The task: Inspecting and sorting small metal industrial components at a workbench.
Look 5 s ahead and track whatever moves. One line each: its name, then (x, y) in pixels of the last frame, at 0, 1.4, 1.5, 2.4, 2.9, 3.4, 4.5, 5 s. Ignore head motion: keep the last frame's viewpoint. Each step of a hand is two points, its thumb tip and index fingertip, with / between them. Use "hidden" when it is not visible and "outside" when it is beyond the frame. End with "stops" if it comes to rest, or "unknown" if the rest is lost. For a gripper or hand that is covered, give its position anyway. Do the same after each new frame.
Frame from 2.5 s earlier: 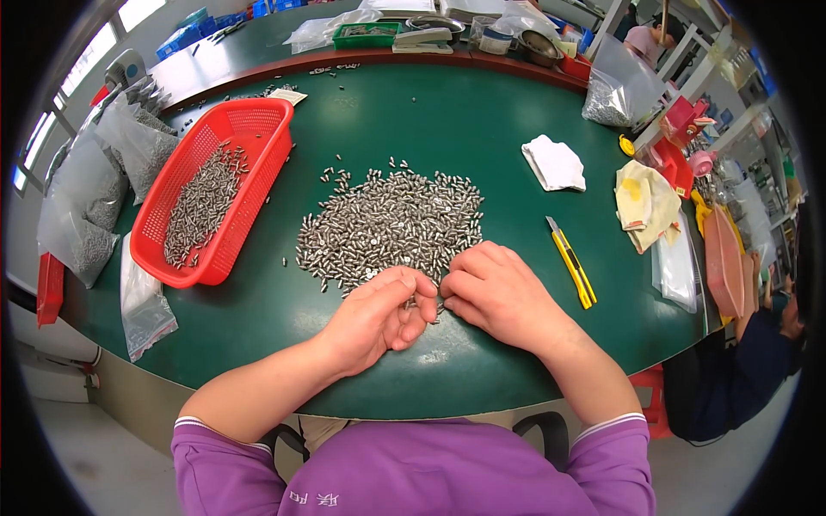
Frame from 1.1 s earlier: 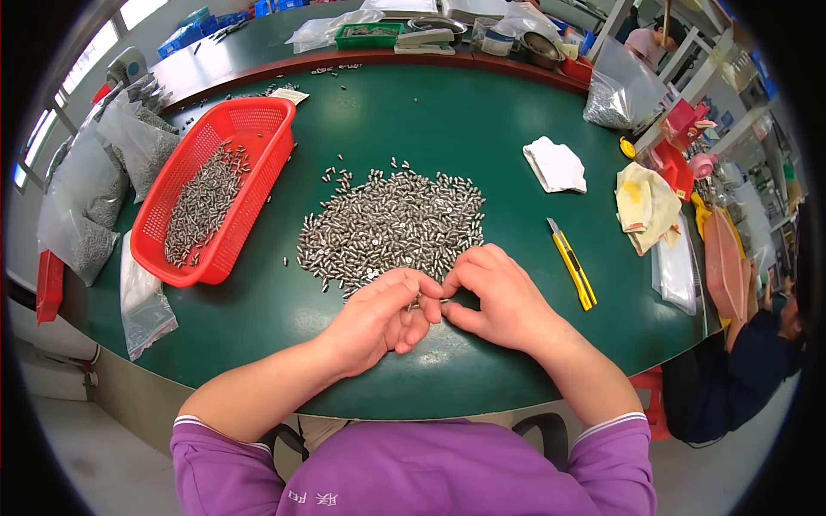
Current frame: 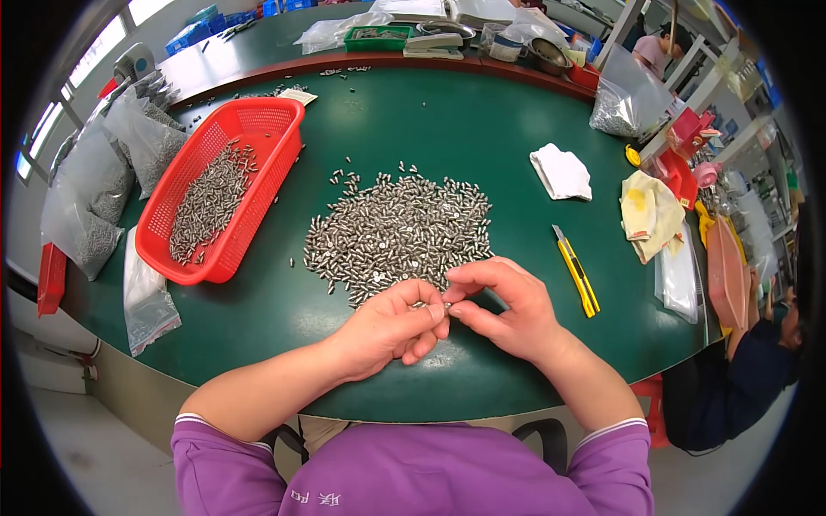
left hand: (440, 305)/(439, 310) (440, 305)/(442, 310) (441, 308)/(443, 313) (411, 279)/(429, 290) (435, 299)/(438, 304) (440, 305)/(440, 309) (424, 299)/(447, 301) (436, 301)/(441, 306)
right hand: (456, 307)/(456, 276) (452, 307)/(451, 297) (450, 310)/(449, 299) (459, 302)/(458, 294) (459, 298)/(461, 286) (456, 304)/(459, 288) (465, 303)/(464, 293) (457, 306)/(460, 298)

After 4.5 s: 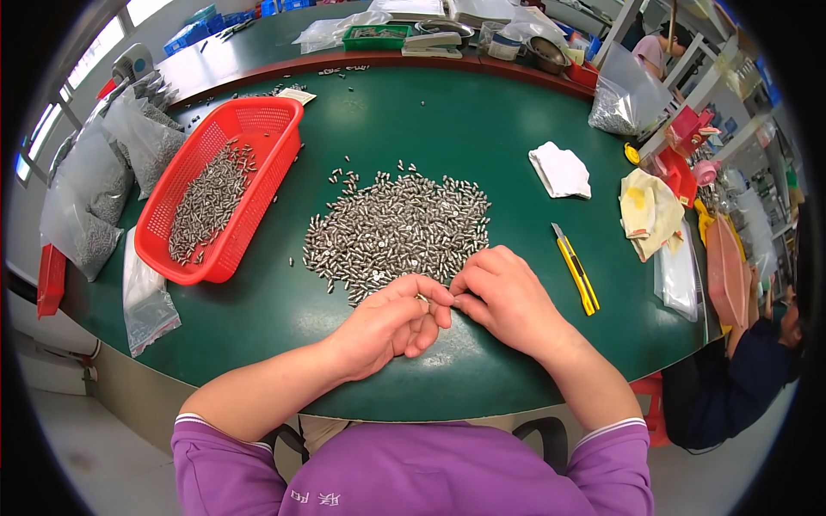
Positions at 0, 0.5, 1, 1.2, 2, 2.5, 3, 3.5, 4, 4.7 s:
handful of small metal parts: (422, 301) (416, 300) (421, 308) (419, 323) (418, 305) (419, 331) (419, 312) (415, 300) (420, 306) (419, 318)
left hand: (424, 297)/(447, 300) (436, 300)/(441, 305) (441, 308)/(445, 315) (430, 296)/(444, 314) (436, 305)/(439, 307) (438, 303)/(446, 313) (422, 293)/(445, 301) (435, 300)/(441, 303) (440, 306)/(444, 309) (427, 295)/(447, 304)
right hand: (465, 302)/(464, 292) (457, 304)/(460, 296) (453, 308)/(448, 288) (465, 285)/(459, 267) (455, 303)/(453, 295) (458, 295)/(452, 285) (469, 285)/(464, 275) (459, 300)/(459, 288) (454, 303)/(451, 278) (470, 285)/(469, 277)

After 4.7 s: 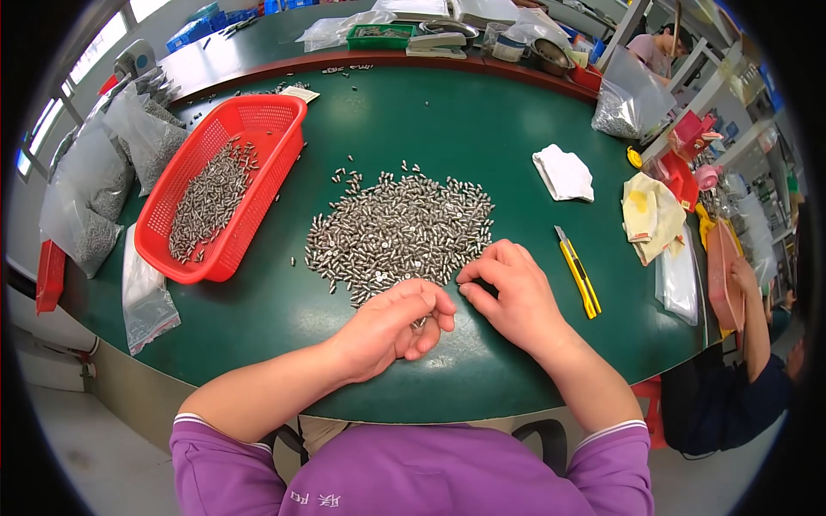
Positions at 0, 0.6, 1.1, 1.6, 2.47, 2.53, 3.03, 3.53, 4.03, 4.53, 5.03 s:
handful of small metal parts: (421, 320) (417, 303) (421, 324) (416, 309) (415, 314) (416, 314) (415, 322) (418, 305) (421, 321) (411, 309) (414, 311)
small silver metal pellet: (460, 284) (452, 303) (438, 303) hidden hidden hidden hidden hidden hidden hidden hidden
small silver metal pellet: hidden hidden hidden hidden hidden hidden (459, 288) (449, 306) (434, 304) hidden hidden
left hand: (429, 296)/(449, 306) (440, 304)/(440, 308) (437, 302)/(443, 313) (418, 284)/(440, 299) (422, 284)/(439, 298) (422, 283)/(439, 298) (427, 290)/(441, 300) (443, 308)/(443, 307) (428, 299)/(444, 314) (416, 283)/(432, 296) (420, 284)/(436, 296)
right hand: (472, 287)/(471, 279) (461, 305)/(463, 287) (478, 282)/(464, 269) (543, 244)/(533, 243) (473, 293)/(471, 282) (472, 294)/(470, 284) (471, 295)/(471, 285) (459, 310)/(460, 295) (491, 279)/(478, 271) (528, 246)/(530, 240) (475, 283)/(475, 273)

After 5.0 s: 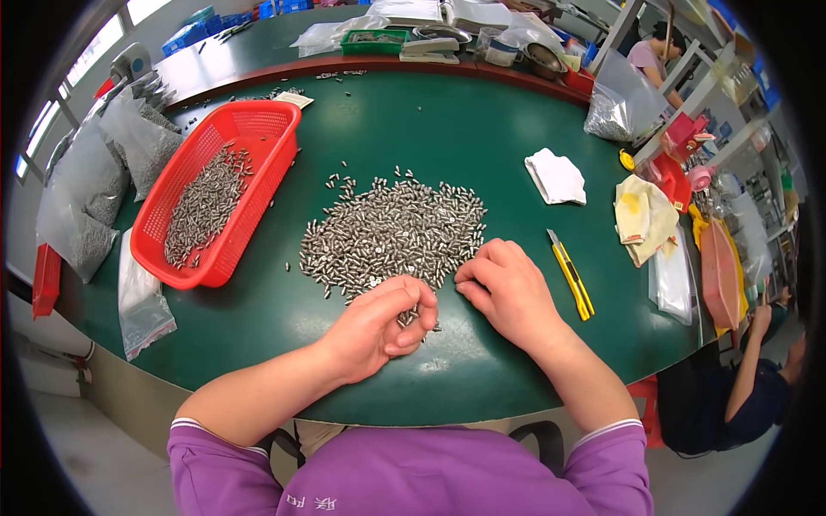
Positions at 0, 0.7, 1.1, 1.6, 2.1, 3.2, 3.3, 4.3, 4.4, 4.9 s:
handful of small metal parts: (408, 316) (412, 313) (408, 326) (406, 325) (405, 325) (407, 329) stops
left hand: (414, 289)/(429, 301) (430, 318)/(430, 312) (414, 302)/(419, 308) (410, 301)/(419, 312) (409, 298)/(418, 308) (416, 302)/(424, 314) stops
right hand: (469, 288)/(469, 278) (442, 315)/(435, 305) (441, 321)/(440, 303) (454, 295)/(454, 283) (445, 323)/(438, 300) unknown

